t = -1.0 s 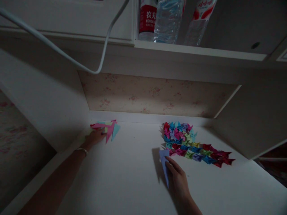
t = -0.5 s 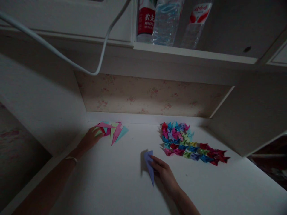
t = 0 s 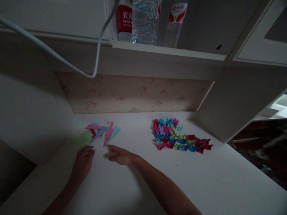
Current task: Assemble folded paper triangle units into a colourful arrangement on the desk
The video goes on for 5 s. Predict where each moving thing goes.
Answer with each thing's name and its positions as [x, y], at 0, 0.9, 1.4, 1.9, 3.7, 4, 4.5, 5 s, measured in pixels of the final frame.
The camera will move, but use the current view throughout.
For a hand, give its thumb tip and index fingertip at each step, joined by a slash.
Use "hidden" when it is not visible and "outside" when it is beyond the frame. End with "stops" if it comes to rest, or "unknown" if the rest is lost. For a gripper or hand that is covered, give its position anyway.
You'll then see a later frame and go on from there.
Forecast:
bunch of multicoloured paper cranes: [182, 144] [182, 144] [178, 144] [174, 145] [159, 159] [157, 158] [155, 156] [150, 158]
left hand: [93, 150]/[93, 147] [146, 160]/[148, 154] [148, 155]/[147, 149] [166, 155]/[159, 138] [159, 176]/[157, 155] [154, 171]/[150, 147] [148, 171]/[144, 142] [148, 169]/[149, 148]
right hand: [107, 161]/[107, 145] [214, 148]/[213, 147] unknown

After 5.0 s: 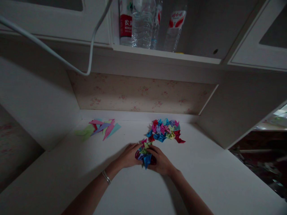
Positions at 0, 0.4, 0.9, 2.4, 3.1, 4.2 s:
bunch of multicoloured paper cranes: [145, 155] [135, 156] [119, 150] [100, 131] [97, 130] [97, 130]
small bunch of pink, purple and blue paper cranes: hidden hidden hidden [152, 130] [153, 128] [133, 132]
left hand: [142, 165]/[145, 146] [131, 165]/[135, 150] [111, 152]/[114, 146] [98, 131]/[99, 127] [115, 156]/[116, 155] [118, 163]/[122, 161]
right hand: [148, 167]/[146, 150] [136, 164]/[131, 154] [115, 151]/[111, 148] [123, 140]/[121, 140] [143, 136]/[144, 131] [132, 138]/[131, 132]

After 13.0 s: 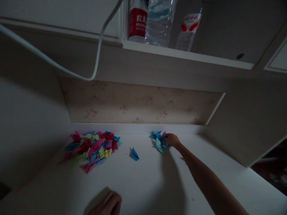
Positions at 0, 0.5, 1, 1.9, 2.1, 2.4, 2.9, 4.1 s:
blue paper crane: [135, 155] [135, 155] [135, 155] [125, 161] hidden hidden hidden hidden
lavender and pale blue paper cranes: [164, 139] [129, 143] [115, 139] hidden hidden hidden hidden hidden
pale blue paper crane: [159, 145] [159, 145] [159, 145] [159, 145] [159, 145] [159, 145] [159, 145] [101, 137]
right hand: [164, 138]/[164, 139] [127, 141]/[128, 142] [111, 144]/[113, 134] [125, 164]/[124, 164] unknown

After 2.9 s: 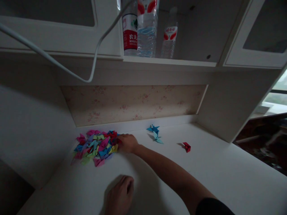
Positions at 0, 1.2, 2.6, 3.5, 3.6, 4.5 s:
red paper crane: [187, 147] [187, 147] [187, 147] [131, 138] [114, 133] [106, 139]
pale blue paper crane: [157, 139] [107, 134] hidden hidden hidden hidden
blue paper crane: [153, 129] [153, 129] hidden [113, 132] stops
left hand: [130, 183]/[134, 185] [129, 184]/[134, 182] [129, 183]/[134, 184] [130, 182]/[134, 185] [131, 182]/[135, 186] [158, 175]/[159, 172]
right hand: [120, 144]/[117, 138] [108, 138]/[107, 134] unknown

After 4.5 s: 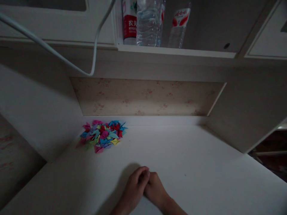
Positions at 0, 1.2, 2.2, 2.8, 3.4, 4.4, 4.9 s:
left hand: [149, 172]/[151, 169] [146, 174]/[149, 179] [146, 175]/[150, 176] [146, 173]/[150, 176] [145, 171]/[148, 178] [113, 136]/[115, 135] [108, 139]/[116, 136]
right hand: [141, 179]/[137, 186] [141, 185]/[135, 184] [140, 185]/[135, 185] [140, 185]/[135, 185] [140, 184]/[135, 185] [140, 173]/[135, 176] [141, 176]/[136, 181]

